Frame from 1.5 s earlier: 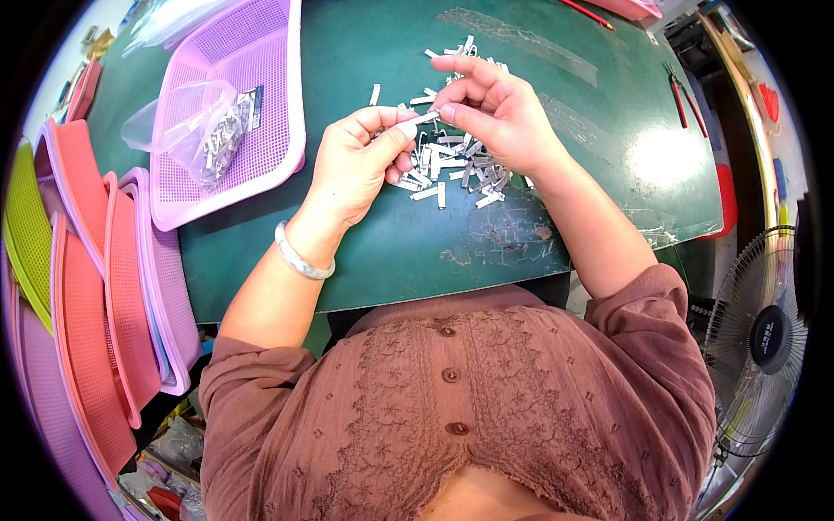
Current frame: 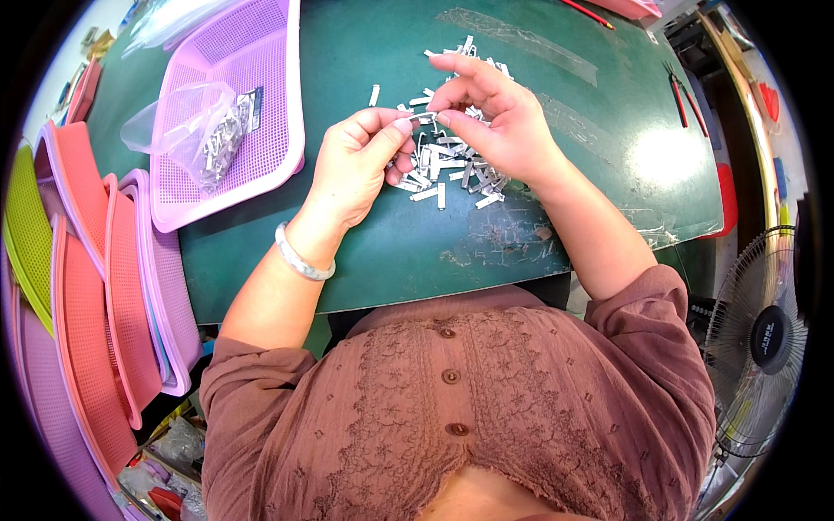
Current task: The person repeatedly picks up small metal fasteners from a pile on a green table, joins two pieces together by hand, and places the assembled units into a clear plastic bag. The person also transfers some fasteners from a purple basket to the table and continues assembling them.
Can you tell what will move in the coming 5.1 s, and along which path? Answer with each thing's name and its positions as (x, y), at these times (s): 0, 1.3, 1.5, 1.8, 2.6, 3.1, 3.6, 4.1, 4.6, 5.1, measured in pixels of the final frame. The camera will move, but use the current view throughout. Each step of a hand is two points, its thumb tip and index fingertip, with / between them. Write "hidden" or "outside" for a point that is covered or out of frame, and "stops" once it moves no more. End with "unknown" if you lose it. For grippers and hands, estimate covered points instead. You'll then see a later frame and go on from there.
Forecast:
small silver metal fastener: (422, 116) (419, 123) (418, 123) (418, 123) (420, 123) (424, 116) (424, 118) (470, 76) (606, 114) (607, 116)
handful of silver metal fasteners: hidden hidden hidden (394, 159) (395, 155) (397, 137) (398, 138) (379, 137) (376, 144) (375, 143)
left hand: (406, 123)/(415, 123) (411, 127)/(418, 116) (412, 127)/(419, 115) (409, 126)/(419, 113) (401, 119)/(416, 116) (375, 113)/(412, 105) (379, 118)/(411, 108) (369, 107)/(396, 106) (373, 112)/(394, 111) (377, 113)/(395, 110)
right hand: (446, 117)/(436, 62) (442, 120)/(429, 69) (443, 120)/(430, 69) (445, 122)/(429, 72) (441, 124)/(426, 74) (446, 115)/(435, 69) (447, 116)/(432, 69) (483, 80)/(472, 46) (610, 118)/(606, 98) (439, 123)/(421, 92)

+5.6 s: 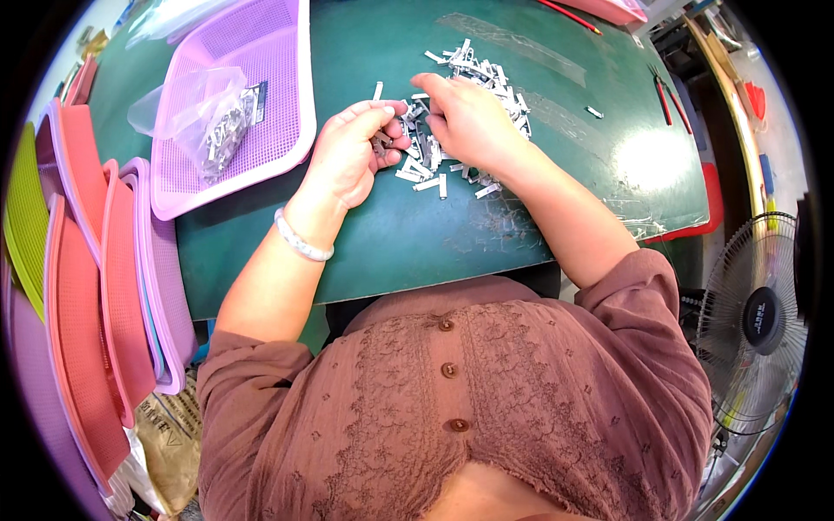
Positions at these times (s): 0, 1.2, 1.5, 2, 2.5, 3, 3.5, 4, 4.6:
handful of silver metal fasteners: (380, 142) (387, 151) (384, 146) (370, 129) (367, 125) (381, 132) (383, 146) (395, 152) (391, 150)
small silver metal fastener: hidden (418, 115) (413, 110) (419, 106) (415, 105) (389, 122) hidden hidden hidden
left hand: (385, 109)/(402, 110) (401, 113)/(408, 118) (396, 109)/(403, 115) (404, 116)/(409, 104) (401, 110)/(406, 101) (378, 105)/(393, 103) (395, 115)/(402, 111) (406, 121)/(421, 122) (401, 114)/(417, 126)
right hand: (437, 112)/(421, 84) (438, 109)/(422, 74) (438, 107)/(422, 82) (441, 105)/(429, 66) (441, 101)/(434, 52) (431, 91)/(419, 61) (428, 98)/(407, 69) (423, 91)/(416, 61) (430, 96)/(422, 67)

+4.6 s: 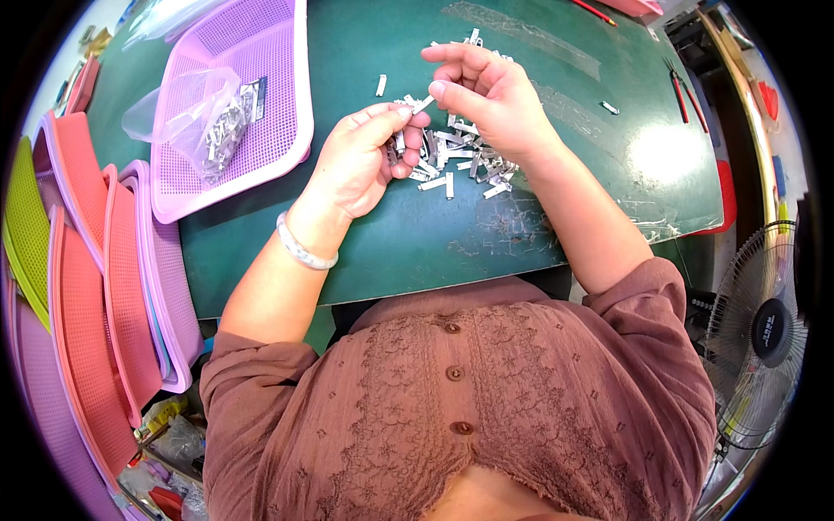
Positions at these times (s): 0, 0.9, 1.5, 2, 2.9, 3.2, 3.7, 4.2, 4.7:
handful of silver metal fasteners: (395, 147) (380, 139) (386, 141) (393, 145) (389, 140) (389, 142) (388, 148) (387, 141) (378, 133)
small silver metal fastener: hidden hidden (416, 102) (412, 108) (421, 108) (420, 109) (421, 101) (415, 100) (382, 136)
left hand: (404, 109)/(422, 122) (388, 104)/(401, 105) (395, 105)/(406, 112) (406, 106)/(416, 121) (394, 103)/(415, 124) (401, 107)/(416, 126) (407, 109)/(415, 117) (398, 106)/(402, 107) (380, 106)/(392, 103)
right hand: (435, 90)/(426, 59) (433, 109)/(404, 90) (432, 106)/(416, 70) (426, 100)/(413, 62) (438, 95)/(424, 64) (438, 98)/(424, 62) (437, 105)/(428, 44) (443, 96)/(431, 47) (447, 109)/(421, 81)

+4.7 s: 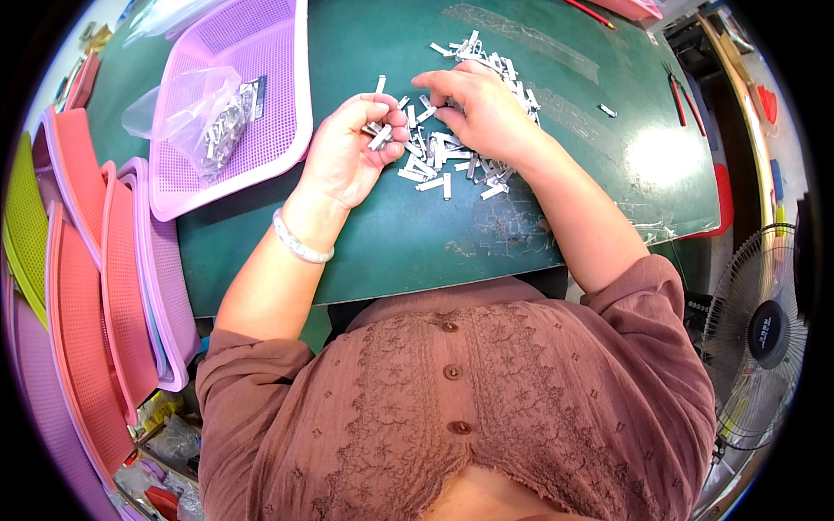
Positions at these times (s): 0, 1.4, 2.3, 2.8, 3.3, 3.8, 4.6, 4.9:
handful of silver metal fasteners: (377, 133) (388, 148) stops
left hand: (379, 107)/(391, 104) (401, 105)/(415, 123) (401, 105)/(414, 118) (402, 106)/(414, 113) (409, 113)/(419, 94) (405, 110)/(417, 94) (396, 109)/(404, 106) (403, 108)/(412, 113)
right hand: (445, 111)/(421, 82) (445, 105)/(423, 70) (446, 102)/(422, 70) (444, 101)/(424, 74) (440, 108)/(424, 66) (438, 108)/(422, 63) (439, 117)/(414, 85) (436, 117)/(418, 74)

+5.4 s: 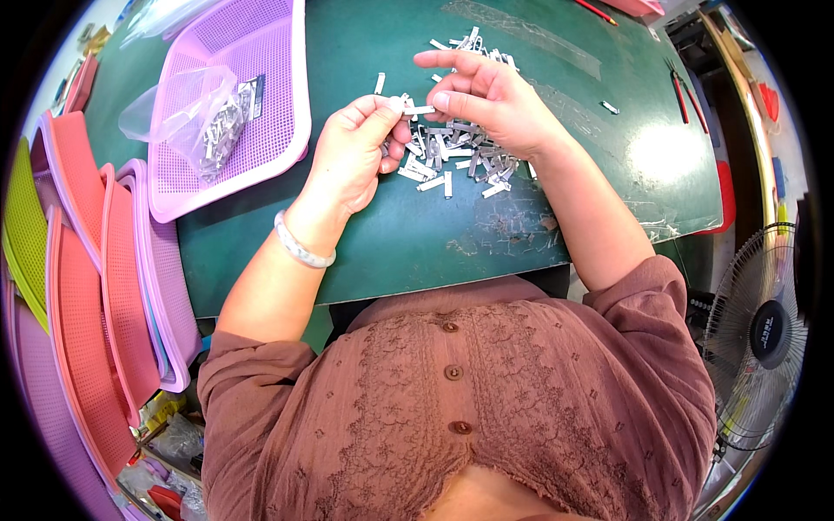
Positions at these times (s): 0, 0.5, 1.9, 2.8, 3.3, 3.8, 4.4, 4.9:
handful of silver metal fasteners: (384, 147) (383, 147) (378, 143) (369, 135) (374, 139) (386, 149) (384, 145) (381, 145)
small silver metal fastener: (418, 111) (415, 110) (408, 97) hidden hidden hidden hidden hidden
left hand: (397, 101)/(404, 114) (394, 99)/(401, 113) (383, 89)/(398, 119) (369, 97)/(380, 103) (382, 102)/(392, 101) (403, 109)/(409, 111) (398, 102)/(404, 110) (391, 98)/(395, 114)
right hand: (438, 103)/(419, 65) (437, 111)/(417, 68) (442, 118)/(416, 89) (435, 115)/(401, 80) (437, 114)/(404, 81) (442, 107)/(419, 66) (439, 102)/(422, 56) (435, 116)/(415, 66)

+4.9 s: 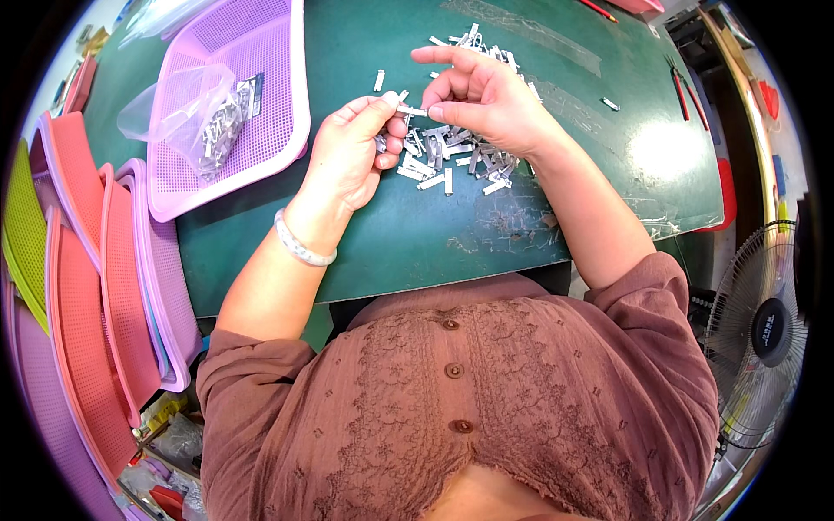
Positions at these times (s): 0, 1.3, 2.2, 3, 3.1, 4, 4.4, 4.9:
clear plastic bag of fasteners: (195, 119) (195, 119) (185, 131) (230, 35) (246, 47) (359, 201) (360, 191) (355, 184)
handful of silver metal fasteners: (380, 142) (385, 139) (418, 163) (380, 111) (378, 113) hidden hidden (294, 255)
small silver metal fastener: (412, 111) (393, 121) hidden hidden hidden hidden hidden hidden
pile of silver metal fasteners: (472, 126) (472, 126) (472, 126) (472, 126) (472, 126) (472, 126) (489, 92) (490, 98)
left hand: (391, 95)/(395, 111) (383, 101)/(402, 106) (446, 129)/(447, 135) (416, 121)/(411, 99) (417, 131)/(413, 107) (333, 218)/(334, 222) (330, 221)/(328, 227) (285, 208)/(287, 219)
right hand: (434, 113)/(414, 63) (437, 105)/(421, 68) (218, 103)/(179, 93) unknown

